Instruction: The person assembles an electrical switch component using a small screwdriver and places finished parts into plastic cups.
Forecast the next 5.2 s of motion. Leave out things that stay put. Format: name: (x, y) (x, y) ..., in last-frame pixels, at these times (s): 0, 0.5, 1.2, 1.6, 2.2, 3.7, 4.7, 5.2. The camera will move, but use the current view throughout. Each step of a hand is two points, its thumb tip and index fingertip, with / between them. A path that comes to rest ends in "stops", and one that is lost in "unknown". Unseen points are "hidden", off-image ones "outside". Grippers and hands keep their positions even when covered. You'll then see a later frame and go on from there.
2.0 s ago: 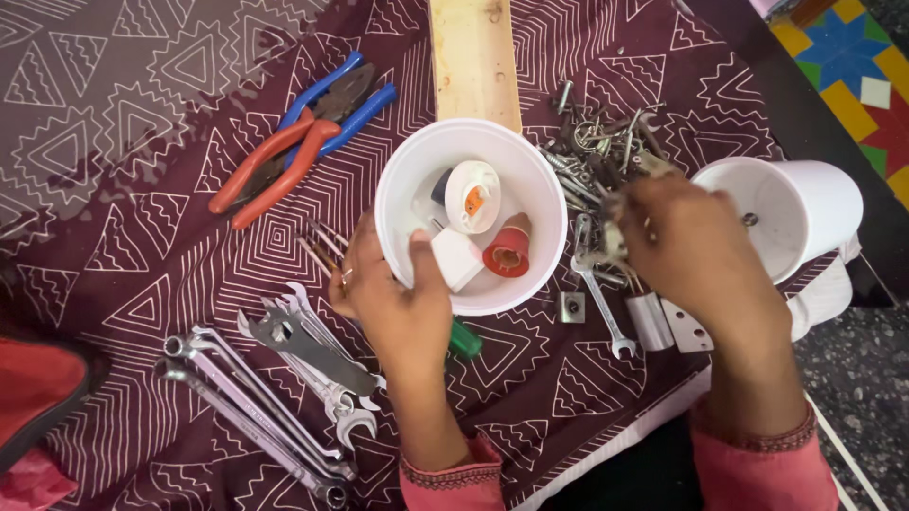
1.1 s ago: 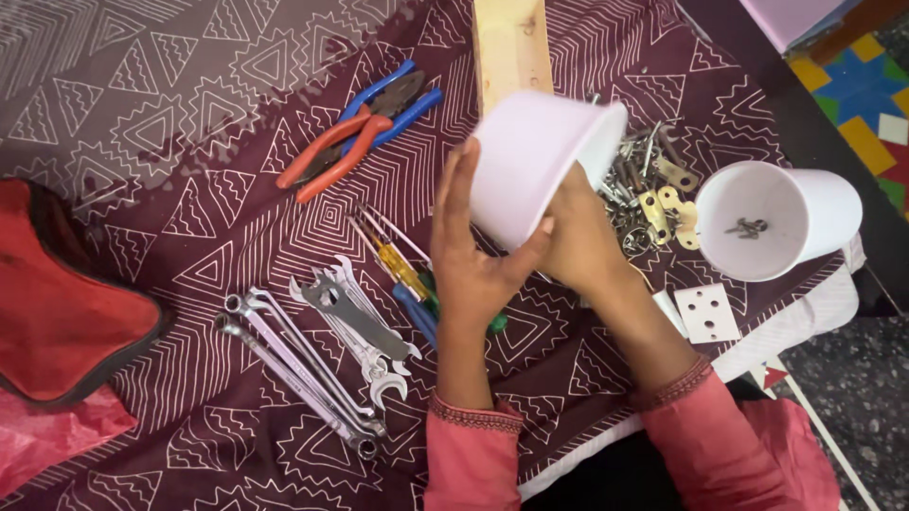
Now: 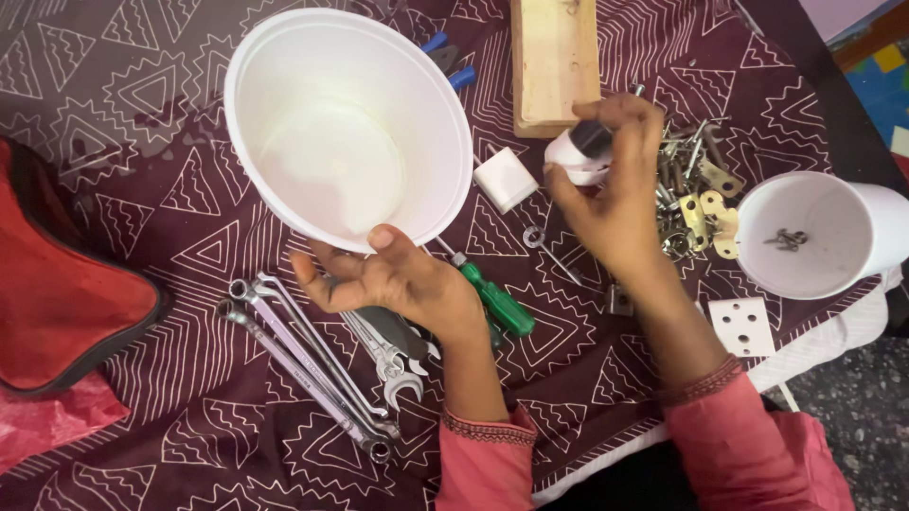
large white plastic tub: (348, 131) (357, 128) (398, 146) (394, 151) (389, 158) (191, 200) (269, 156) (199, 161)
white bulb holder with dark socket: (582, 150) (556, 155) (557, 158) (566, 155) hidden (475, 180) stops
small reddish-orange bottle: hidden hidden hidden hidden hidden (542, 200) (537, 180) (526, 191)
left hand: (377, 224)/(296, 252) (375, 227)/(315, 235) (402, 216)/(349, 222) (395, 214)/(344, 221) (389, 215)/(340, 218) (108, 286)/(93, 259) (189, 219)/(197, 171) (151, 246)/(155, 212)
right hand: (553, 163)/(593, 116) (537, 186)/(554, 149) (547, 193)/(566, 176) (560, 192)/(576, 191) (511, 203)/(522, 182) (531, 206)/(558, 173) (530, 207)/(554, 164) (578, 220)/(610, 164)

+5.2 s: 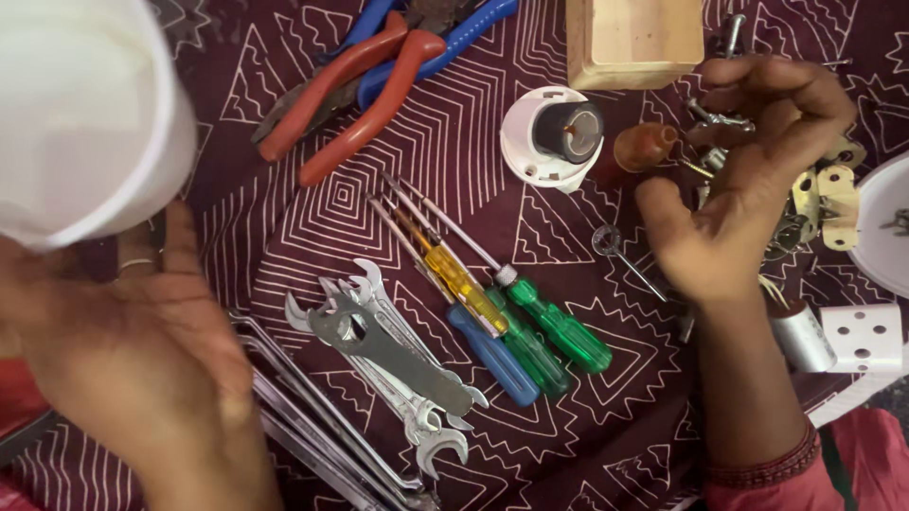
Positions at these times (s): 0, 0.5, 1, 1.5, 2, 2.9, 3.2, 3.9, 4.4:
large white plastic tub: (78, 114) (90, 114) (168, 106) stops
small reddish-orange bottle: (639, 149) (639, 149) (639, 149) (645, 154) (628, 175) (610, 121) (606, 111) stops
left hand: (16, 288)/(27, 199) (60, 213)/(23, 226) (524, 337)/(469, 208) (543, 325)/(494, 182) (566, 323)/(527, 192) (562, 309)/(499, 180) (553, 299)/(500, 183) (552, 297)/(495, 176) (562, 302)/(513, 176)
right hand: (671, 180)/(764, 105) (646, 181)/(716, 100) (639, 179)/(671, 102) (594, 201)/(619, 97) (590, 212)/(592, 112) (608, 163)/(668, 65) (870, 168)/outside (878, 154)/(899, 123) (802, 130)/(837, 91)

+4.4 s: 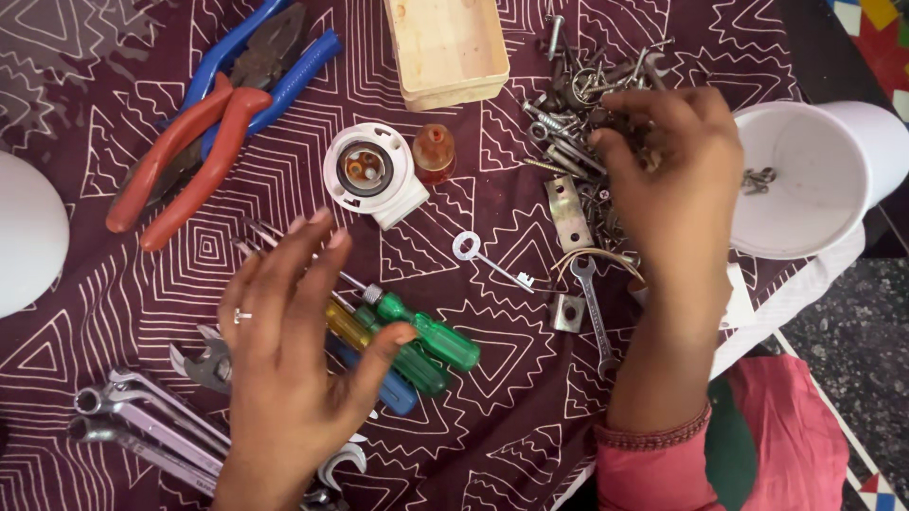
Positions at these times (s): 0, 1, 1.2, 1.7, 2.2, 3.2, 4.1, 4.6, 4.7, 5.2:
small white plastic cup: (812, 176) (812, 176) (772, 190) (762, 104) (727, 96) (754, 90) (577, 28) (497, 0) (497, 0) hidden
cream rectangular plastic tray: (447, 45) (447, 45) (447, 45) (447, 45) (447, 45) (447, 45) (447, 45) (447, 45) (447, 45) (531, 83)
left hand: (413, 330)/(334, 234) (416, 332)/(363, 250) (410, 330)/(356, 248) (410, 330)/(360, 250) (413, 332)/(360, 250) (413, 335)/(364, 251) (424, 345)/(388, 262) (425, 345)/(388, 258) (431, 349)/(396, 261) (454, 417)/(452, 338)
right hand: (603, 138)/(614, 104) (798, 147)/(849, 122) (782, 187)/(839, 147) (801, 131)/(824, 118) (764, 122)/(793, 142) (797, 119)/(820, 132) outside outside (506, 89)/(497, 44) (600, 149)/(600, 142)

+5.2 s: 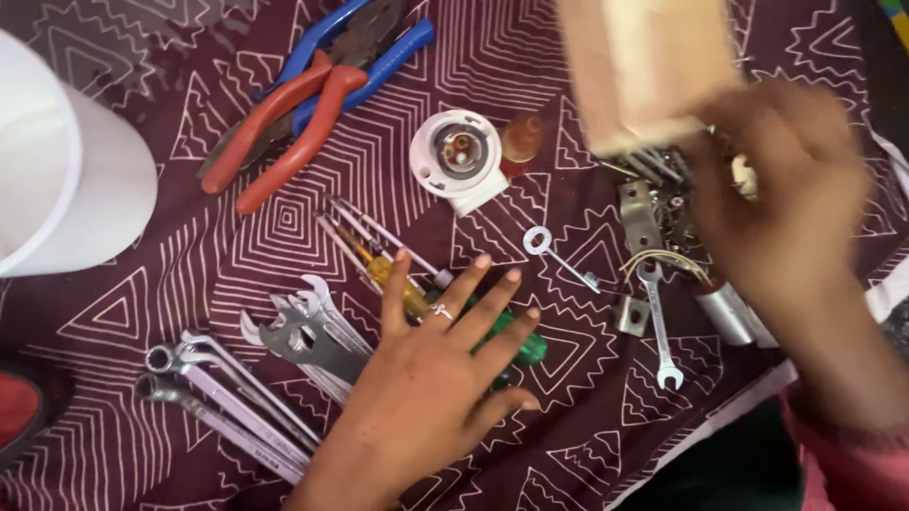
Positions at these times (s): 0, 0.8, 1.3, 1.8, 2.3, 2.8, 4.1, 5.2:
cream rectangular plastic tray: (646, 64) (576, 339) (564, 360) (575, 370) (594, 336) (600, 305) stops
silver capacitor with wires: (727, 312) (727, 312) (727, 312) (727, 312) (727, 312) (727, 312) (786, 71) hidden
white square socket plate with holes: (788, 305) (788, 305) (788, 305) (788, 305) (788, 305) (788, 305) (824, 74) hidden
square metal clamp with hole: (632, 315) (632, 315) (647, 301) (720, 243) (794, 184) (694, 164) stops
silver key: (560, 258) (560, 258) (560, 258) (566, 237) (645, 210) (723, 183) stops
left hand: (526, 400)/(527, 321) (549, 414)/(542, 402) (561, 467)/(548, 442) (564, 464)/(551, 439) (558, 407)/(568, 377) (553, 396)/(598, 357) (561, 403)/(590, 323) (581, 426)/(596, 372)
right hand: (710, 141)/(715, 134) (734, 344)/(775, 311) (635, 325)/(654, 273) (584, 281)/(594, 246) (765, 197)/(777, 196) (761, 236)/(812, 199) (769, 90)/(794, 31) outside

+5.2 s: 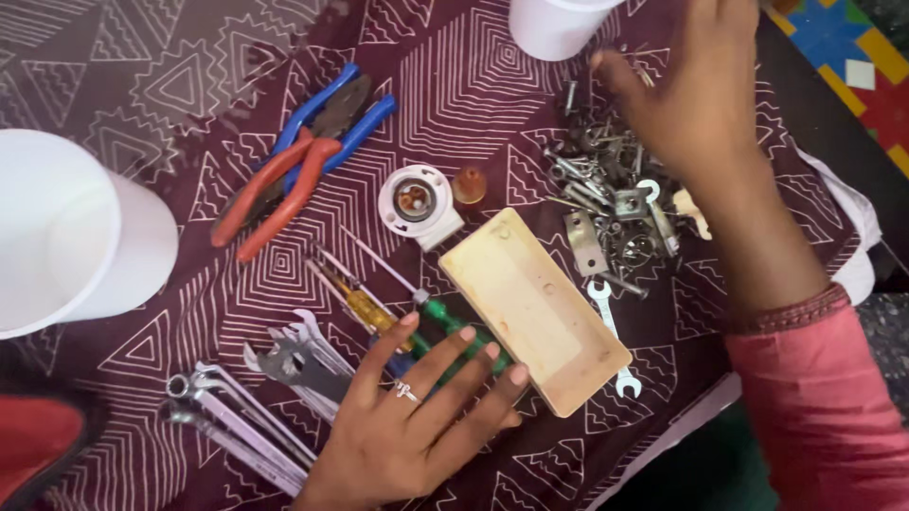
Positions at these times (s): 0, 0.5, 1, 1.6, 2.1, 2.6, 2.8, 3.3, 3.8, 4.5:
small white plastic cup: (557, 23) (557, 23) (472, 125) (319, 307) (587, 404) (591, 368) (590, 388) stops
white bulb holder with dark socket: (415, 199) (415, 199) (415, 199) (415, 199) (415, 199) (402, 213) (395, 219) (505, 181) (589, 369) (600, 357)
white electrical plug: (440, 230) (440, 230) (440, 230) (440, 230) (440, 230) (441, 234) (425, 236) (504, 227) hidden hidden
cream rectangular plastic tray: (534, 311) (534, 311) (534, 311) (534, 311) (632, 100) (540, 105) stops
left hand: (513, 429)/(512, 372) (449, 353)/(386, 293) (436, 350)/(370, 287) (412, 400)/(310, 407) outside/(549, 491) (542, 453)/(542, 392) (525, 442)/(509, 378) (469, 459)/(426, 383) (667, 489)/(543, 308) (661, 415)/(611, 317)
right hand: (616, 73)/outside (416, 224)/(400, 123) unknown

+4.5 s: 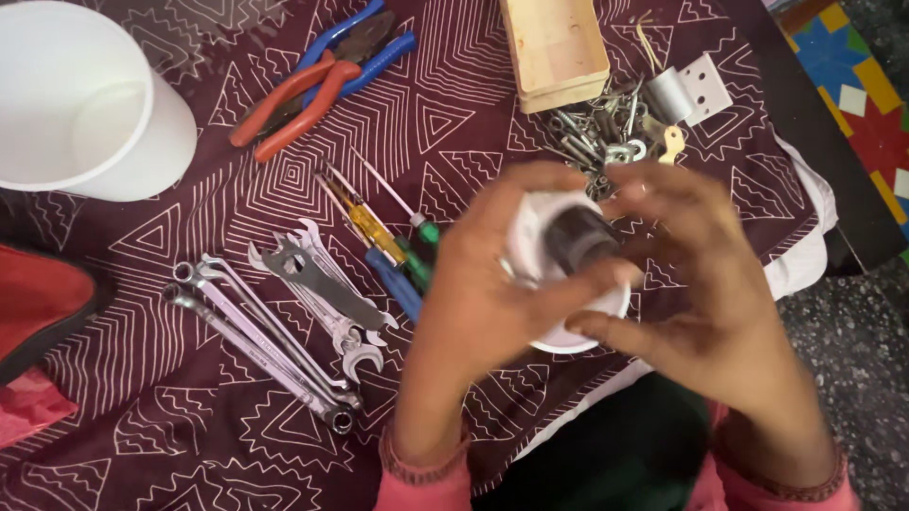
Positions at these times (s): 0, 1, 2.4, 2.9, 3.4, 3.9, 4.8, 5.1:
small white plastic cup: (582, 315) (582, 315) (582, 315) (582, 315) (582, 315) (660, 201) (683, 24) (674, 23)
white bulb holder with dark socket: (561, 237) (569, 271) (553, 283) stops
silver capacitor with wires: (669, 95) (669, 95) (696, 124) (611, 169) hidden hidden (647, 184) (647, 184)
white square socket plate with holes: (703, 87) (703, 87) (661, 137) (530, 184) (526, 168) (481, 172) (522, 201) (531, 206)
left hand: (605, 273)/(569, 183) (609, 449)/(595, 395) (545, 180)/(549, 152) (528, 187)/(529, 152) (523, 184)/(518, 140) (491, 161)/(487, 139) (551, 220)/(521, 170) (555, 229)/(536, 172)
right hand: (583, 320)/(632, 194) (583, 304)/(585, 256) (690, 128)/(686, 104) (626, 172)/(600, 153) (615, 218)/(625, 185) (718, 186)/(711, 152) (746, 12)/(732, 9) (725, 104)/(774, 64)

